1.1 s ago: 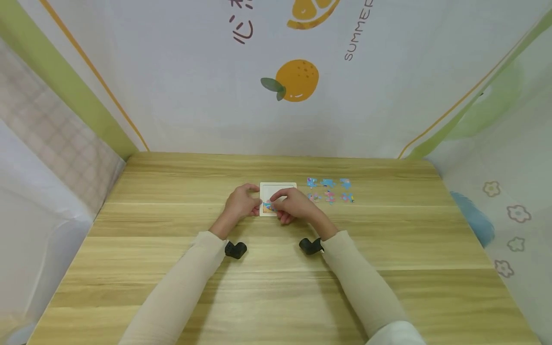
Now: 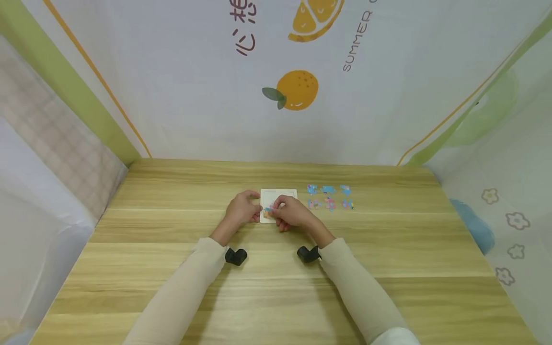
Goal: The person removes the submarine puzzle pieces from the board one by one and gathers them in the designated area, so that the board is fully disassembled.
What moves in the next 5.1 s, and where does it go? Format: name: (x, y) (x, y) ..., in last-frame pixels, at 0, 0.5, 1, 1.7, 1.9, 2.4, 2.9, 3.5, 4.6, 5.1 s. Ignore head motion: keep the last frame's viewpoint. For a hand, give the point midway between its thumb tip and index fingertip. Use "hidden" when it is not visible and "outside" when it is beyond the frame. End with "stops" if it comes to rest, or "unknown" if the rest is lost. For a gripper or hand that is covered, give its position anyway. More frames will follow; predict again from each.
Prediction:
blue and orange puzzle piece: (269, 213) (284, 204) (309, 212) (316, 220) stops
turquoise puzzle piece: hidden (278, 214) (278, 214) (278, 214) (278, 214) (278, 214) (278, 214) (278, 214) (288, 211) (311, 208)
right hand: (267, 213) (283, 207) (306, 211) (313, 220) (313, 220) (311, 215) (287, 208) (278, 214) (290, 215) (313, 209)

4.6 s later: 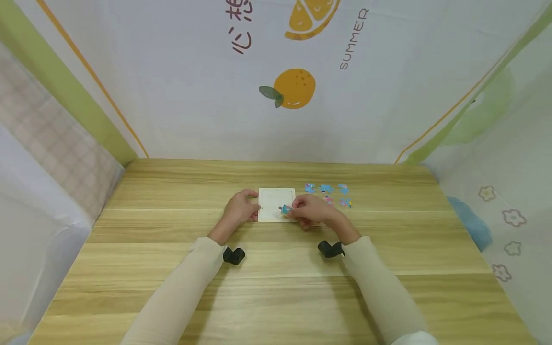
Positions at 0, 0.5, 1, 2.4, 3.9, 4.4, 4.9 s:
turquoise puzzle piece: (285, 210) (309, 207) (329, 216) (331, 220) stops
orange multicolored corner puzzle piece: (289, 212) (289, 212) (289, 212) (289, 212) (288, 211) (285, 211) (308, 203)
right hand: (288, 214) (311, 208) (329, 216) (322, 212) (285, 213) (285, 212) (306, 201)

